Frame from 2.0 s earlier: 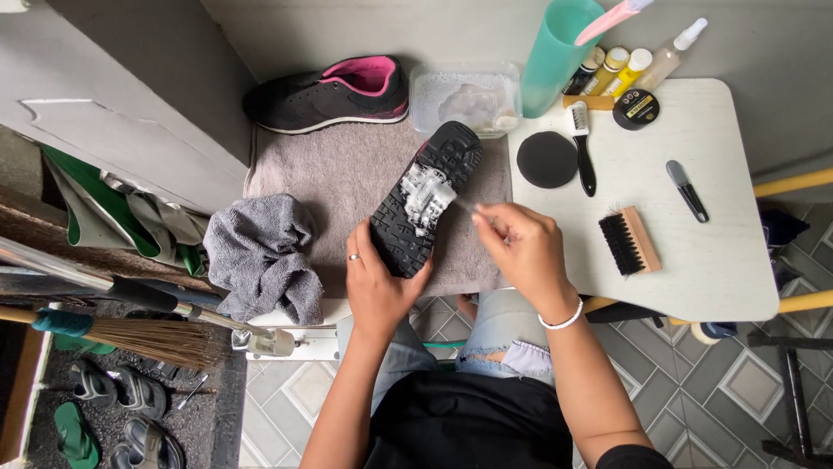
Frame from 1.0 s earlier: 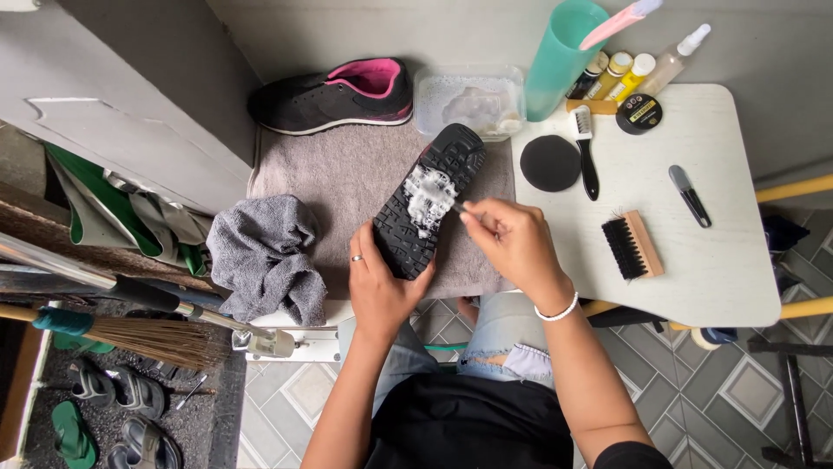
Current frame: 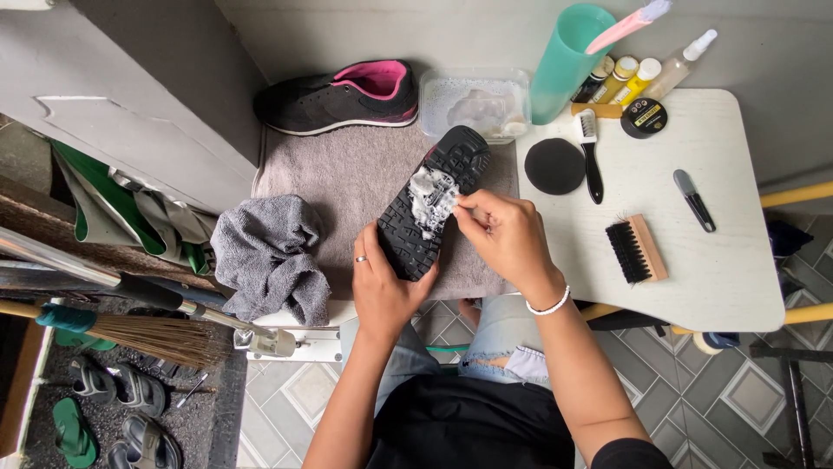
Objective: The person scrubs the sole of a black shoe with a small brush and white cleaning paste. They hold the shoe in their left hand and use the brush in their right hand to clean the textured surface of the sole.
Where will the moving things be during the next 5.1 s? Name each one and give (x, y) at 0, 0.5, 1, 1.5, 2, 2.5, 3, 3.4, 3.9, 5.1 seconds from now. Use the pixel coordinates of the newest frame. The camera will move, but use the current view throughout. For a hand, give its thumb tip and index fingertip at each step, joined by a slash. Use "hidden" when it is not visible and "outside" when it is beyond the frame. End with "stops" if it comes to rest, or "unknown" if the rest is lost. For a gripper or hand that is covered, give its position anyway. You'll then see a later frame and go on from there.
small clear-handled toothbrush: (450, 198) (457, 190) (454, 206) (461, 211) (471, 208) (471, 218) (458, 232) (459, 232) (469, 225) (460, 225)
right hand: (460, 209)/(460, 208) (469, 200)/(467, 199) (469, 216)/(466, 213) (477, 223)/(471, 220) (483, 223)/(478, 215) (487, 233)/(479, 229) (477, 245)/(470, 241) (477, 247)/(470, 242) (483, 240)/(478, 233) (473, 236)/(470, 231)

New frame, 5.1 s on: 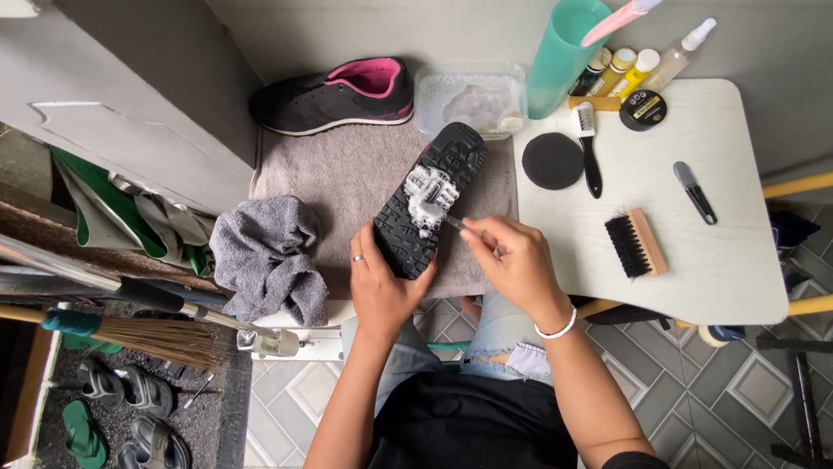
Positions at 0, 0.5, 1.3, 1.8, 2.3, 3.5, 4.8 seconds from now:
small clear-handled toothbrush: (456, 223) (473, 198) (458, 197) (440, 201) (443, 190) (456, 205) (449, 220)
right hand: (469, 233)/(465, 228) (490, 210)/(485, 209) (472, 208)/(467, 204) (454, 208)/(449, 208) (457, 202)/(454, 202) (471, 216)/(464, 210) (467, 231)/(461, 228)

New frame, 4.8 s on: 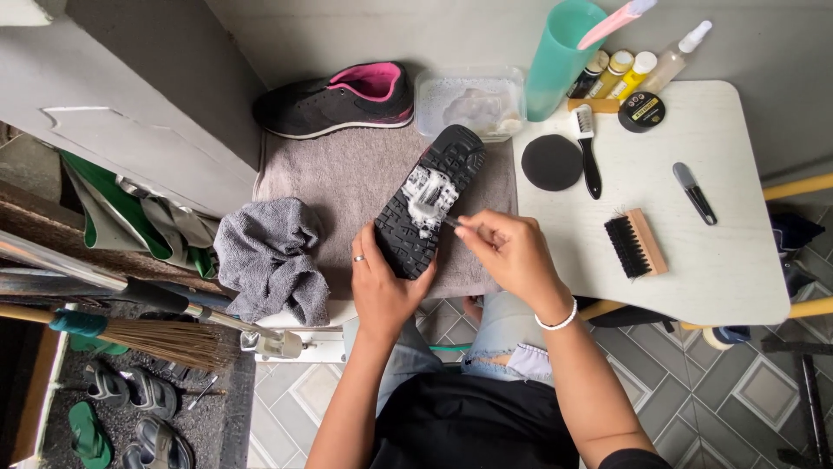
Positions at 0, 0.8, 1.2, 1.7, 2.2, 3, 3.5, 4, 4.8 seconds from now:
small clear-handled toothbrush: (449, 220) (468, 208) (465, 211) (461, 220) (459, 224) (457, 222) (455, 213) (449, 207) (441, 202)
right hand: (467, 232)/(462, 229) (484, 223)/(478, 217) (481, 223)/(474, 218) (478, 234)/(471, 229) (478, 238)/(471, 234) (475, 236)/(468, 234) (472, 223)/(467, 224) (465, 216)/(462, 217) (456, 209)/(453, 208)

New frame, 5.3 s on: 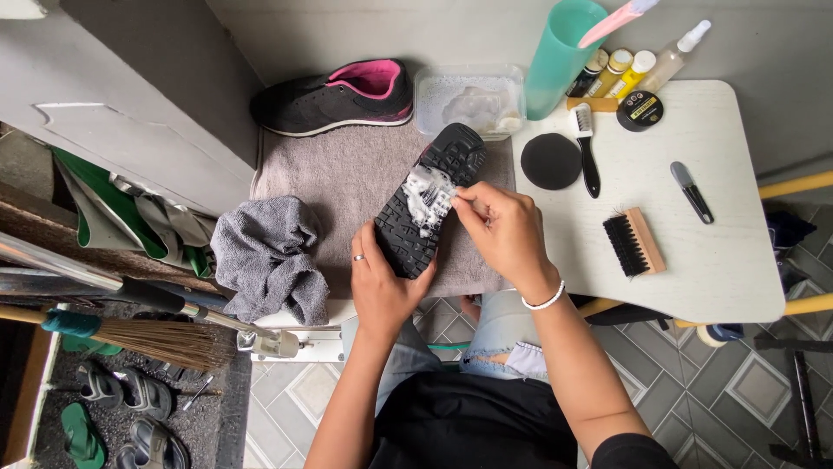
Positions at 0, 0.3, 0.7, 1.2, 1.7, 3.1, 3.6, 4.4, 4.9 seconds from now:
small clear-handled toothbrush: (448, 190) (444, 199) (441, 201) (447, 192) (454, 196) (449, 214) (467, 202) (467, 212) (469, 209)
right hand: (461, 200)/(459, 199) (457, 206)/(455, 207) (456, 207)/(454, 207) (460, 198)/(460, 201) (470, 207)/(467, 203) (467, 224)/(460, 222) (481, 214)/(477, 212) (483, 225)/(478, 222) (486, 222)/(480, 219)

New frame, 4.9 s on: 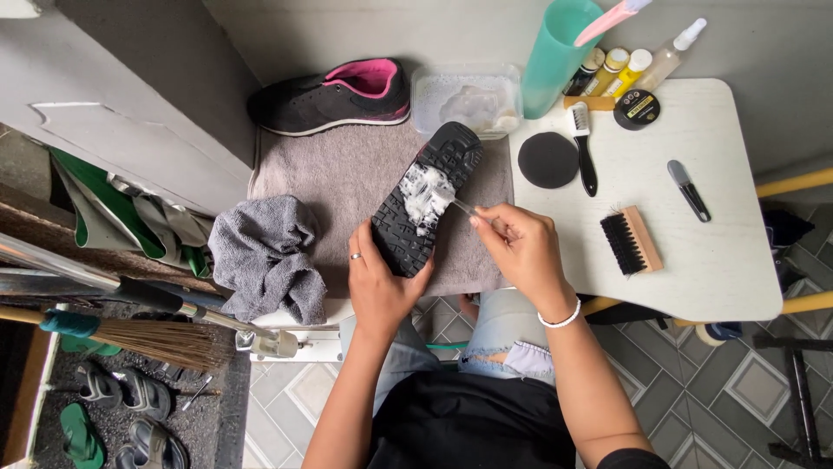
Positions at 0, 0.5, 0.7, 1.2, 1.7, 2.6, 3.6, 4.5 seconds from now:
small clear-handled toothbrush: (465, 207) (459, 216) (465, 206) (460, 216) (454, 224) (454, 220) (458, 220) (464, 210)
right hand: (481, 220)/(476, 218) (476, 228)/(471, 226) (481, 220)/(477, 217) (477, 229)/(473, 228) (474, 237)/(467, 237) (472, 234)/(467, 233) (477, 232)/(471, 229) (475, 229)/(472, 222)

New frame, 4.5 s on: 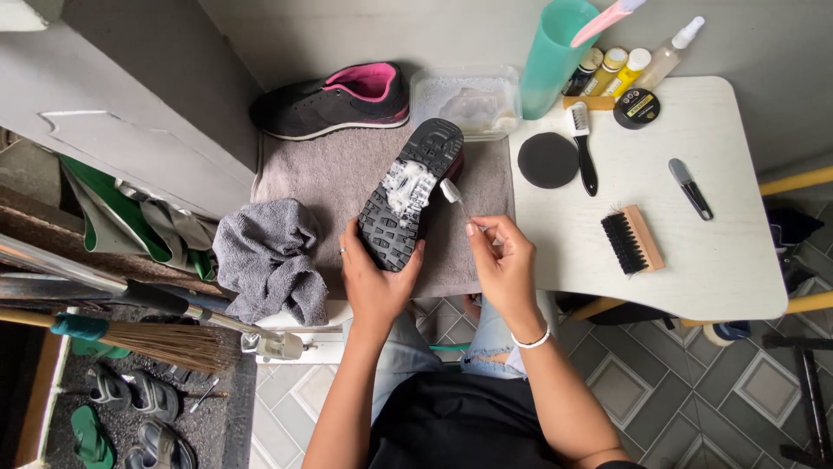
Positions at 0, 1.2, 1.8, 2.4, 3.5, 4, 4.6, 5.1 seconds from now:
black shoe with foamy treaded sole: (410, 194) (421, 200) stops
small clear-handled toothbrush: (463, 211) (453, 208) (443, 205) (435, 194) (452, 198) (457, 215) (465, 208) (459, 217)
right hand: (475, 229)/(471, 223) (469, 220)/(468, 221) (457, 216)/(457, 217) (444, 204)/(444, 205) (467, 207)/(464, 205) (472, 226)/(470, 227) (482, 221)/(480, 221) (476, 232)/(473, 231)

